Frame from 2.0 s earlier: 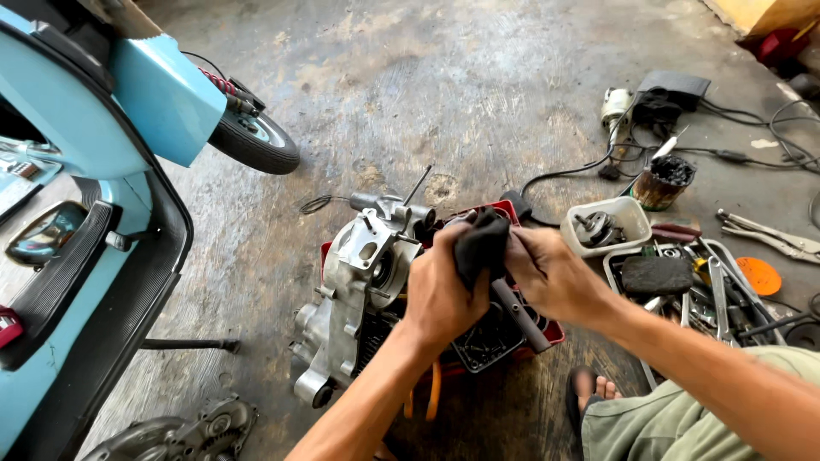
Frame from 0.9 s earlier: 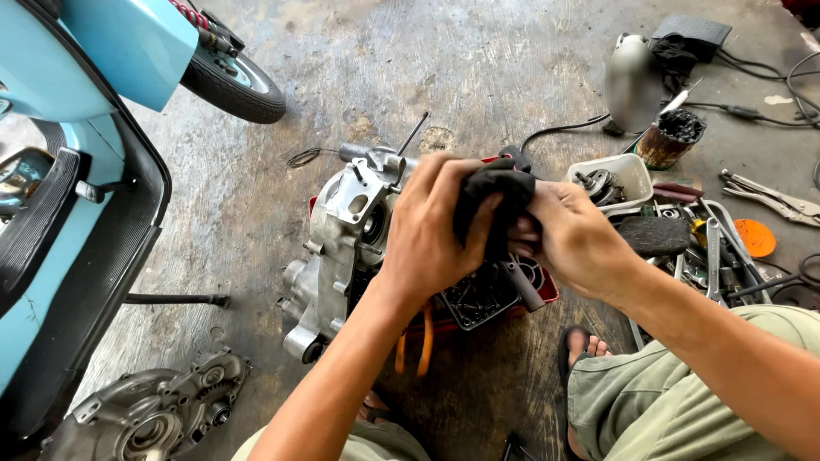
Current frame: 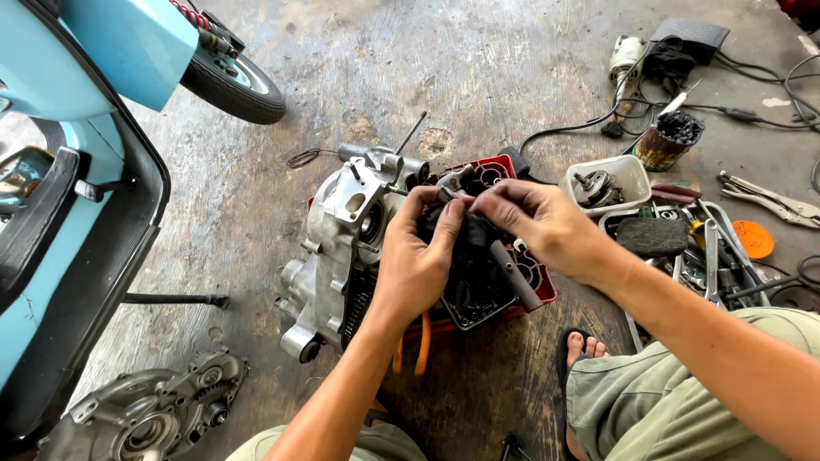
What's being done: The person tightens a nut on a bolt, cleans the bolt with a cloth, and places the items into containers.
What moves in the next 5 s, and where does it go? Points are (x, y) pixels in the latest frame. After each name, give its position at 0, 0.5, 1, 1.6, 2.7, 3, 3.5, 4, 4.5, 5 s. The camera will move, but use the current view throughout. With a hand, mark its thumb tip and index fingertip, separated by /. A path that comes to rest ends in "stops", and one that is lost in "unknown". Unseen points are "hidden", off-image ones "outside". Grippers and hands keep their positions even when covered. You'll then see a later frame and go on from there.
black cloth: (459, 241) (453, 250) (450, 229) (411, 205) (442, 226) (447, 231) (454, 234) (462, 244) (448, 241) (448, 235)
long steel bolt: (461, 197) (469, 198) (477, 198) (479, 195) (483, 204) (484, 206) hidden hidden hidden hidden
left hand: (459, 204)/(466, 196) (470, 236)/(469, 222) (425, 224)/(430, 184) (388, 199)/(383, 166) (428, 215)/(429, 192) (435, 220)/(434, 199) (444, 231)/(445, 209) (454, 248)/(450, 225) (429, 243)/(421, 227) (425, 231)/(419, 216)
right hand: (487, 199)/(472, 213) (477, 212)/(470, 205) (498, 186)/(499, 193) (502, 180)/(511, 196) (480, 248)/(476, 240) (502, 210)/(499, 203) (482, 230)/(469, 241) (477, 247)/(478, 253) (484, 259)/(496, 236) (466, 288)/(461, 272)

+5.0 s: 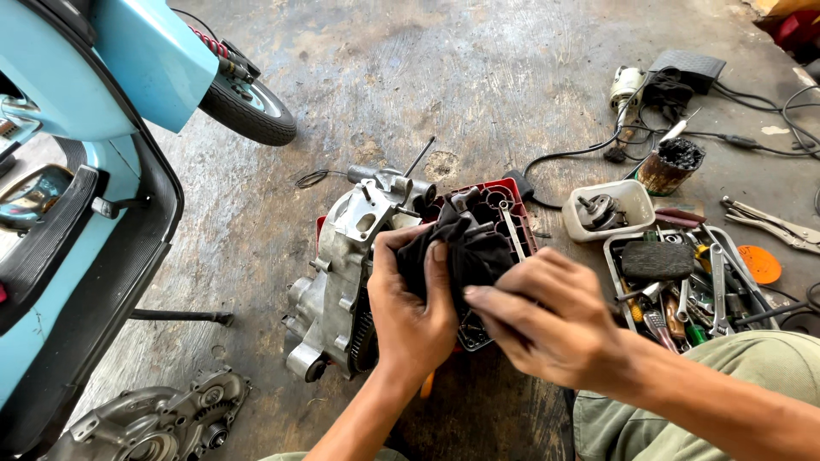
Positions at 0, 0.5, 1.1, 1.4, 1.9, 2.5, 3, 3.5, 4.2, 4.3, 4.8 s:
black cloth: (459, 254) (440, 253) (409, 268) (410, 272) (454, 293) (460, 293) stops
long steel bolt: hidden hidden (440, 246) (439, 252) (483, 274) (491, 278) (492, 277) (500, 280) stops
small metal nut: hidden hidden hidden hidden (511, 255) (509, 276) stops
left hand: (436, 249)/(430, 235) (448, 248)/(425, 230) (409, 257)/(399, 234) (413, 263)/(403, 242) (454, 285)/(444, 265) (463, 291)/(448, 270) (464, 290)/(446, 271) (472, 294)/(457, 272) stops
right hand: (476, 306)/(471, 290) (471, 309)/(462, 308) (521, 285)/(513, 276) (517, 287)/(506, 282) (524, 270)/(514, 245) (520, 290)/(512, 268) (515, 283)/(507, 269) (528, 280)/(503, 286) (511, 292)/(501, 274) (514, 274)/(529, 302) (522, 267)/(505, 285)

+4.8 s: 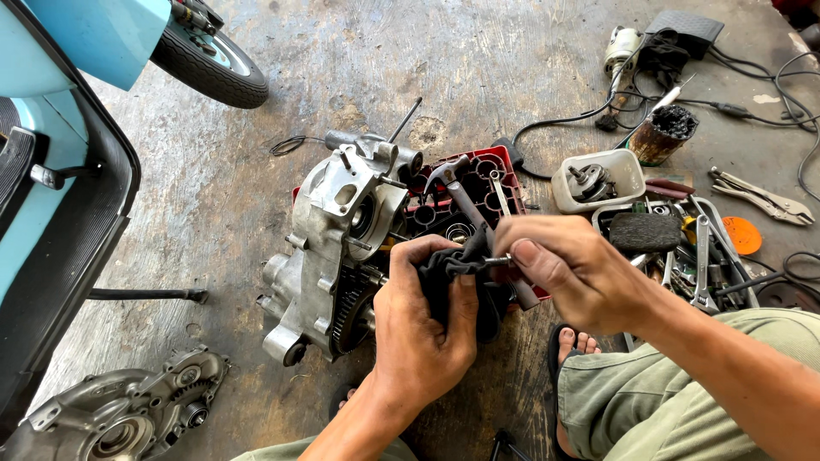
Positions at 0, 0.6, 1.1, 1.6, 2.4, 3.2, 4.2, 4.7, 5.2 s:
black cloth: (456, 277) (451, 274) (452, 272) (453, 274) (443, 260) (440, 256) (440, 257) (419, 237) (410, 265)
long steel bolt: (495, 261) (487, 257) (486, 257) (489, 258) (478, 247) (476, 244) (468, 244) (461, 221) (452, 237)
small metal nut: (509, 260) (503, 257) (500, 257) (503, 257) (491, 247) (487, 244) hidden hidden hidden
left hand: (468, 273)/(448, 252) (461, 268)/(444, 246) (458, 268)/(441, 246) (462, 271)/(445, 248) (452, 255)/(438, 234) (449, 253)/(433, 229) (448, 248)/(437, 226) (414, 224)/(417, 180) (438, 248)/(432, 229)
right hand: (521, 248)/(499, 267) (502, 280)/(490, 242) (499, 279)/(486, 241) (502, 284)/(484, 250) (490, 267)/(483, 234) (484, 260)/(476, 235) (483, 244)/(469, 243) (501, 226)/(485, 233) (478, 244)/(474, 241)

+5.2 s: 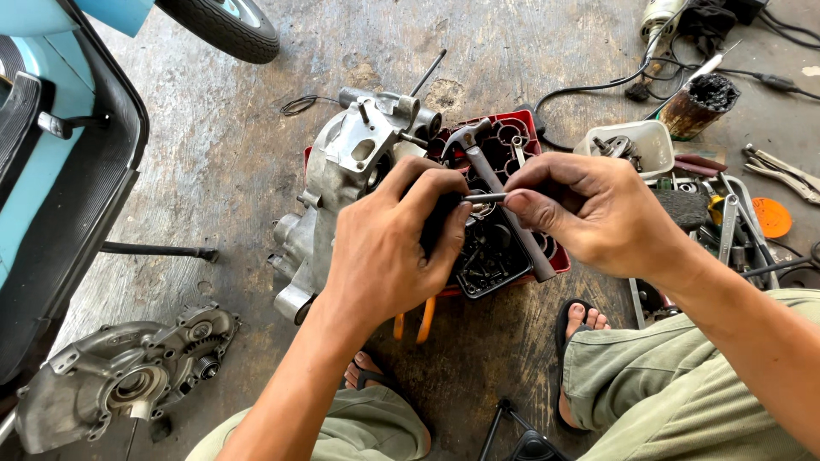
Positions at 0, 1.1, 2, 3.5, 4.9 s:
black cloth: (438, 224) (434, 232) (432, 235) (428, 237) (412, 246)
long steel bolt: (483, 197) (480, 205) (474, 211) (471, 212) (452, 219)
left hand: (468, 208)/(463, 187) (459, 214)/(460, 199) (456, 220)/(454, 205) (450, 222)/(448, 212) (430, 233)/(428, 221)
right hand: (509, 206)/(505, 203) (512, 208)/(495, 200) (502, 214)/(492, 200) (500, 229)/(489, 204) (509, 214)/(514, 207)

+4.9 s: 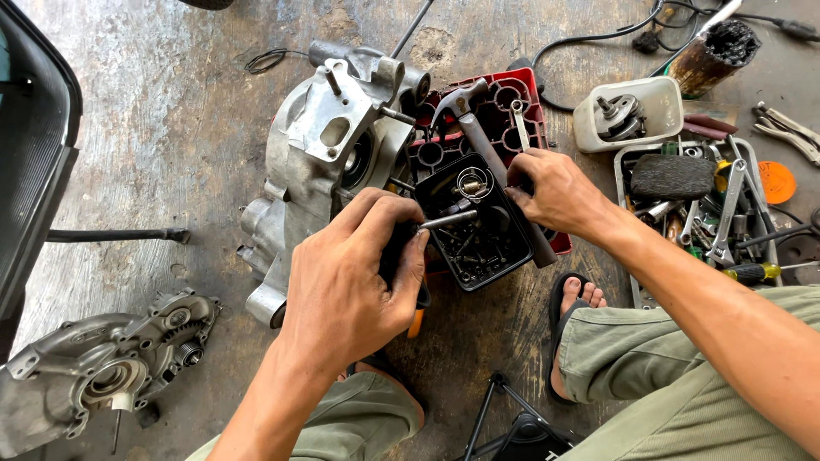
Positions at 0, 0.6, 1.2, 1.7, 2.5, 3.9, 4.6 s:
black cloth: (400, 254) (390, 254) (398, 258) (395, 260) (389, 271) (393, 258) (398, 261)
long steel bolt: (447, 220) (436, 223) (438, 230) (433, 232) (427, 243) (445, 220) (449, 217)
left hand: (421, 237)/(418, 223) (415, 238)/(407, 225) (418, 245)/(410, 231) (416, 246)/(405, 236) (409, 255)/(399, 244) (412, 234)/(416, 229) (418, 231)/(424, 231)
right hand: (506, 191)/(512, 183) (491, 242)/(461, 231) (494, 238)/(494, 223) (463, 214)/(473, 201) (471, 212)/(469, 215) (489, 229)/(480, 198) (484, 229)/(483, 208)

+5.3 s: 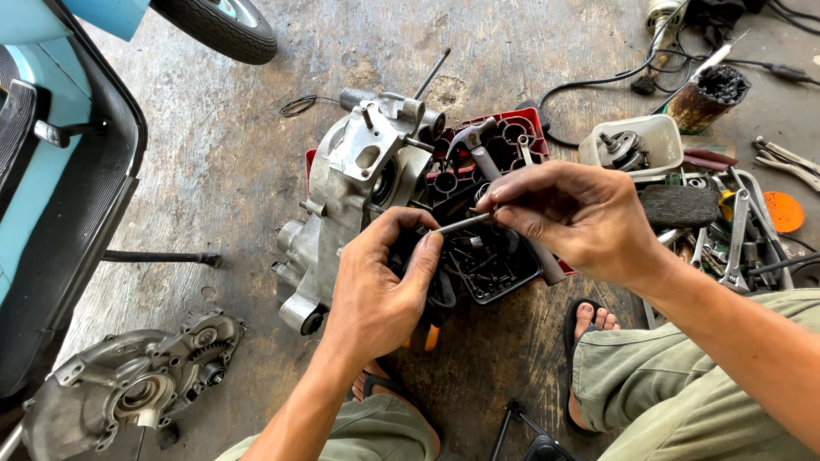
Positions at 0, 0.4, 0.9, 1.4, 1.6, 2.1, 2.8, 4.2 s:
black cloth: (415, 259) (414, 259) (416, 260) (413, 265) (406, 263) (379, 260) (372, 264) (374, 266)
long steel bolt: (463, 223) (462, 226) (462, 224) (460, 229) (453, 224) (421, 222) (411, 229) (416, 231)
left hand: (434, 236)/(440, 237) (434, 236)/(440, 236) (434, 236)/(440, 236) (434, 240)/(437, 240) (427, 238)/(430, 233) (399, 237)/(398, 231) (391, 247)/(387, 238) (396, 248)/(394, 239)
right hand: (503, 227)/(496, 199) (494, 233)/(493, 213) (497, 241)/(499, 204) (489, 237)/(486, 219) (488, 229)/(484, 215) (475, 220)/(468, 215) (472, 214)/(462, 199) (480, 246)/(476, 228)

